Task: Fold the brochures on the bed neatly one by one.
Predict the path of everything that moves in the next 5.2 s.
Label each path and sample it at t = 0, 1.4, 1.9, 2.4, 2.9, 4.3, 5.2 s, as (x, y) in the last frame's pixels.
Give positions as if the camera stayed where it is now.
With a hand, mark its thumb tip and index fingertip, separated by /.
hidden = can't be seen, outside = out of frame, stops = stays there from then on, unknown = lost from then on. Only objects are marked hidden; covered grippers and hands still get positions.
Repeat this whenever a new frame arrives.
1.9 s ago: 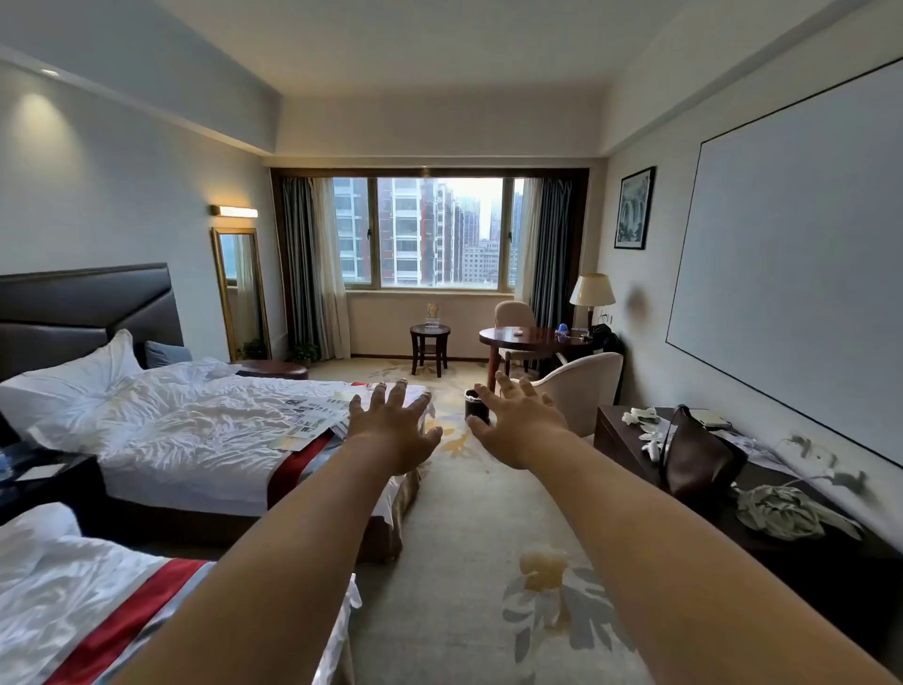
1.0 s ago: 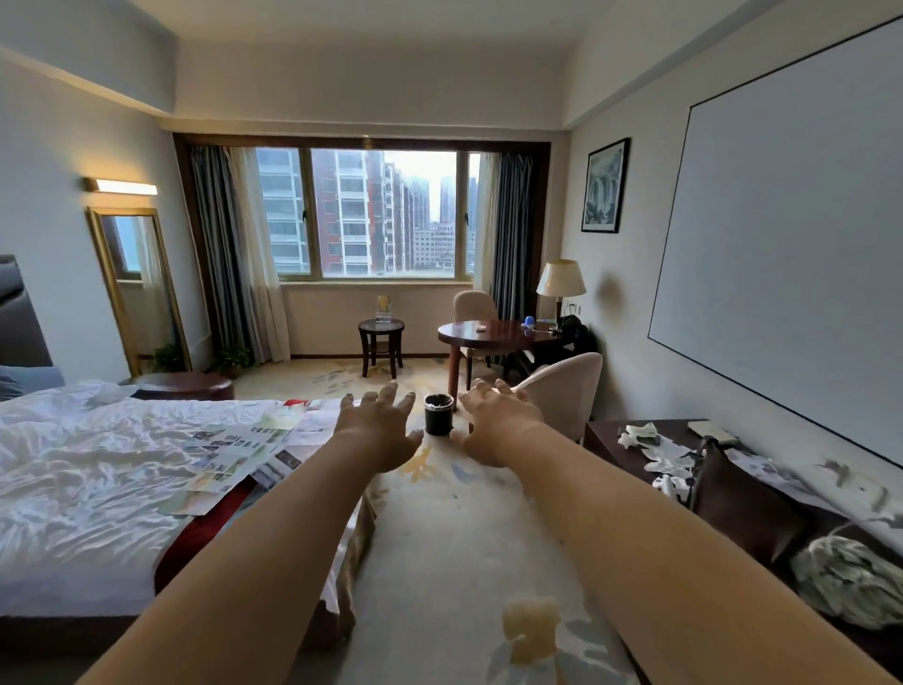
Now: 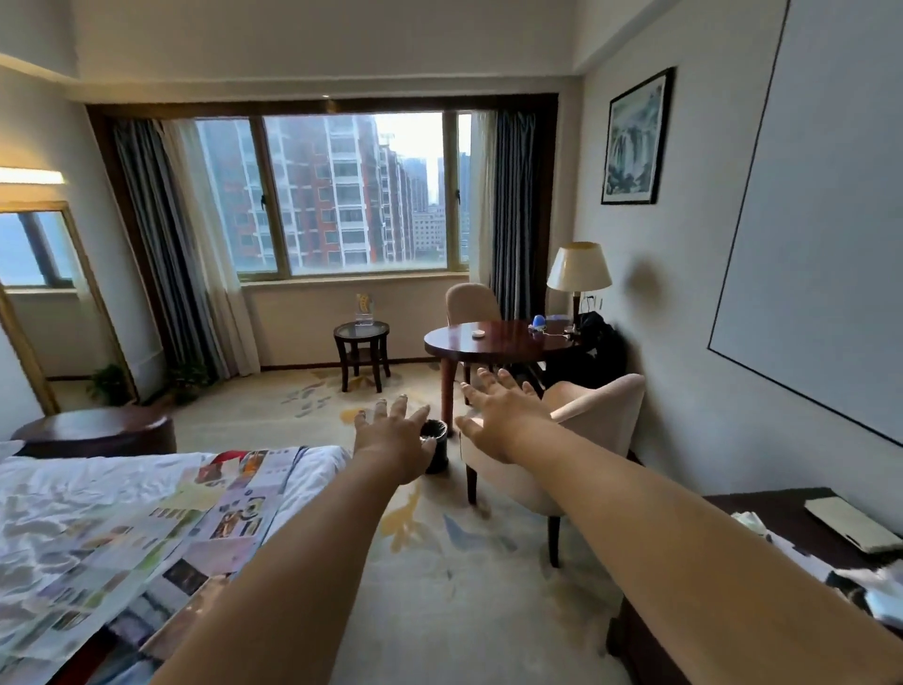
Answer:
beige brochure with brown jar cover: (162, 596) (162, 596) (162, 596) (162, 596) (162, 596) (162, 596) (140, 602)
left hand: (435, 438)/(425, 401) (269, 356)/(254, 341) (168, 405)/(138, 400) (144, 444)/(116, 446) (139, 464)/(112, 470) (172, 559)/(136, 587) (209, 597)/(168, 589)
right hand: (457, 414)/(464, 378) (286, 344)/(274, 333) (185, 393)/(164, 387) (147, 430)/(119, 430) (151, 456)/(130, 456) (177, 553)/(150, 564) (152, 566)/(122, 574)

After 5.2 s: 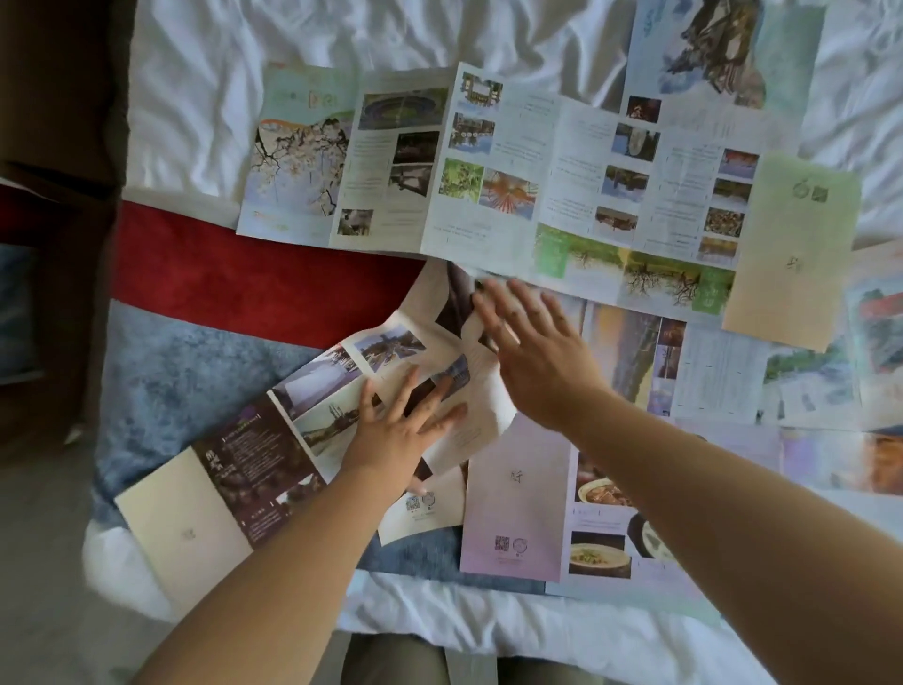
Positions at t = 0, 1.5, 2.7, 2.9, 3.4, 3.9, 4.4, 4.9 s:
beige brochure with brown jar cover: (388, 388) (509, 433) (531, 432) (568, 445) (606, 450) (614, 454) (598, 447) (473, 419)
left hand: (425, 492)/(455, 397) (438, 485)/(438, 414) (329, 476)/(312, 423) (380, 486)/(377, 430) (467, 466)/(458, 415) (528, 473)/(522, 424) (505, 441)/(500, 392) (363, 429)/(348, 381)
right hand: (503, 352)/(484, 292) (553, 465)/(518, 403) (418, 474)/(411, 425) (475, 473)/(491, 416) (582, 492)/(603, 441) (580, 490)/(602, 442) (557, 481)/(578, 433) (480, 457)/(494, 406)

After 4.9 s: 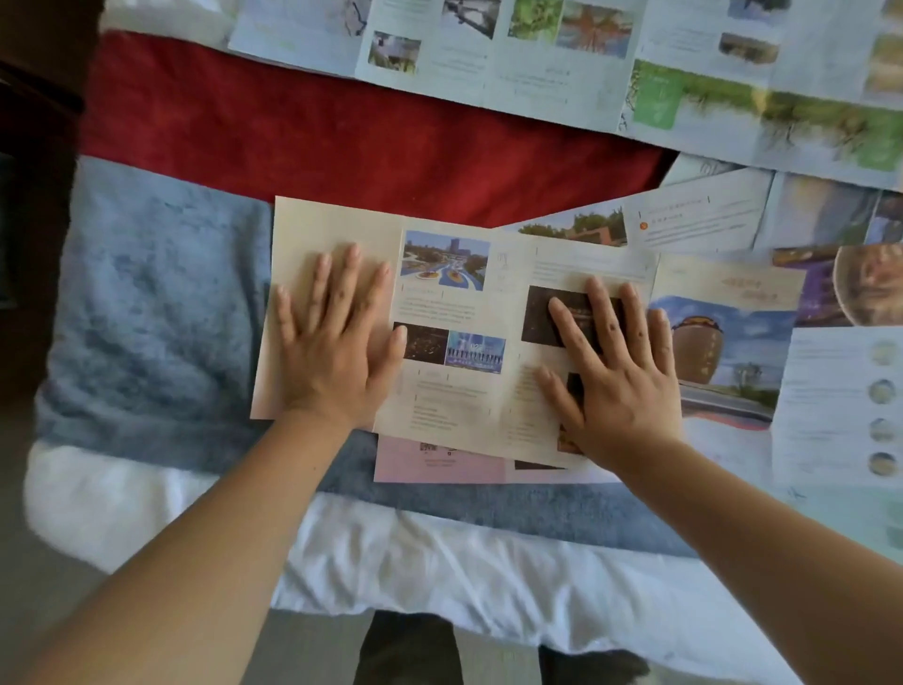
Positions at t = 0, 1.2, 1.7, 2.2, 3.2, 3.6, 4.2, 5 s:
beige brochure with brown jar cover: (522, 346) (604, 359) (696, 371) (728, 384) (731, 375) (736, 375) (710, 376) (519, 338)
left hand: (394, 328)/(376, 264) (515, 337)/(512, 249) (577, 365)/(601, 262) (689, 399)/(731, 290) (735, 384)/(721, 306) (736, 397)/(729, 301) (747, 386)/(682, 279) (506, 321)/(515, 298)
right hand: (547, 367)/(568, 299) (601, 381)/(618, 312) (733, 402)/(778, 335) (790, 384)/(804, 335) (789, 395)/(829, 337) (791, 395)/(824, 336) (743, 391)/(762, 330) (539, 358)/(541, 291)

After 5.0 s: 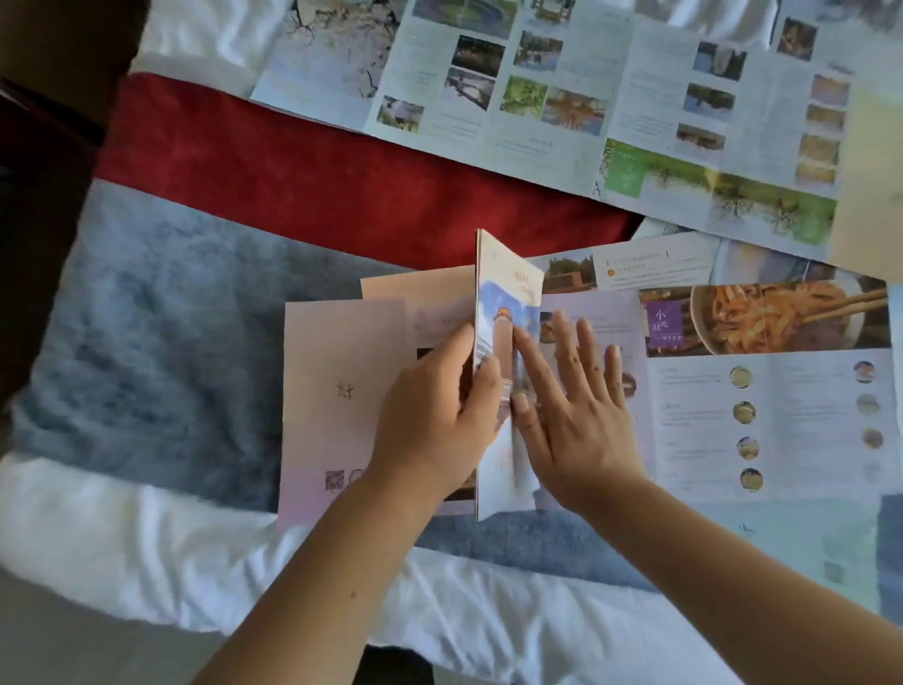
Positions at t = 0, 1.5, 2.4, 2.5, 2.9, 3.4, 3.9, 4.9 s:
beige brochure with brown jar cover: (502, 370) (218, 320) (206, 323) (207, 322) (202, 321) (163, 331) stops
left hand: (491, 353)/(500, 333) (195, 361)/(186, 299) (218, 393)/(173, 328) (216, 393)/(172, 329) (212, 394)/(177, 331) (372, 380)/(372, 319) (523, 370)/(500, 306) (510, 344)/(458, 266)
right hand: (519, 390)/(523, 329) (377, 341)/(357, 288) (200, 348)/(180, 281) (199, 348)/(183, 282) (194, 351)/(176, 276) (436, 362)/(419, 313) (597, 375)/(606, 322) (574, 383)/(605, 321)

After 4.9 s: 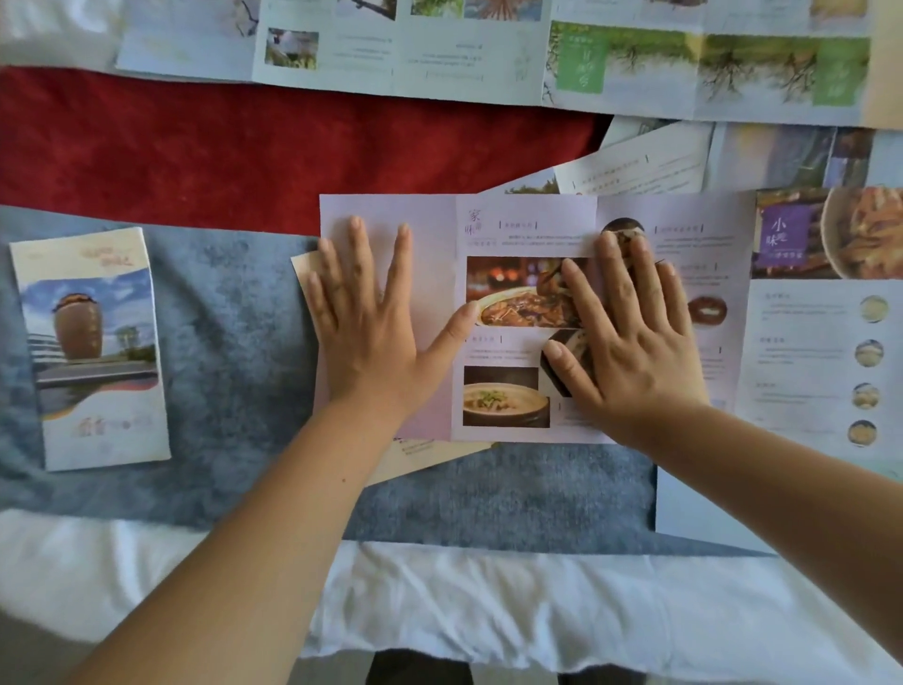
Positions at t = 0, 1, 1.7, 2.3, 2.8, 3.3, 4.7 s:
purple food brochure with crab cover: (720, 318) (720, 318) (714, 322) (760, 332) (809, 334) (878, 338) (593, 346)
left hand: (469, 305)/(396, 224) (465, 306)/(375, 235) (476, 307)/(404, 233) (567, 308)/(505, 215) (649, 317)/(585, 214) (752, 316)/(695, 211) (453, 331)/(423, 261)
right hand: (555, 336)/(583, 256) (512, 300)/(528, 230) (573, 331)/(593, 257) (623, 346)/(626, 265) (786, 364)/(839, 282) (780, 362)/(839, 284) (595, 410)/(602, 334)

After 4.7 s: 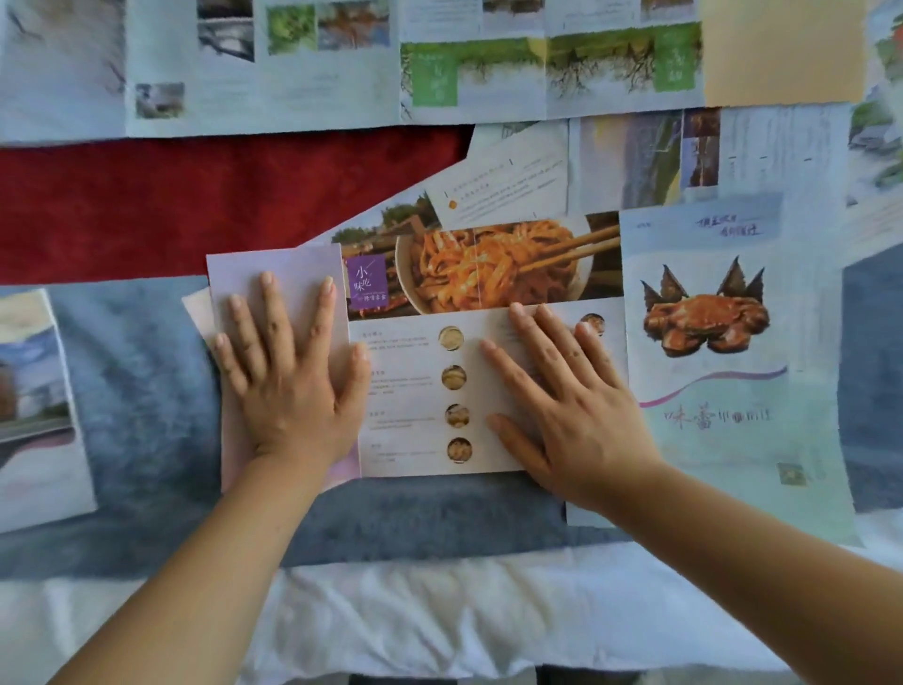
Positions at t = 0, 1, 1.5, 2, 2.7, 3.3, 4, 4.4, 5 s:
purple food brochure with crab cover: (501, 346) (395, 357) (432, 356) (448, 353) (501, 341) (547, 337) (549, 321) (528, 330) (390, 357)
left hand: (357, 349)/(319, 285) (291, 370)/(210, 297) (329, 375)/(257, 288) (356, 366)/(288, 287) (465, 347)/(416, 255) (550, 342)/(517, 248) (561, 323)/(506, 253) (549, 321)/(492, 256) (360, 343)/(362, 319)
right hand: (499, 409)/(497, 334) (412, 408)/(407, 337) (410, 410)/(410, 335) (530, 361)/(544, 296) (576, 353)/(597, 284) (578, 352)/(600, 284) (583, 347)/(605, 282) (541, 364)/(548, 291) (391, 388)/(397, 315)

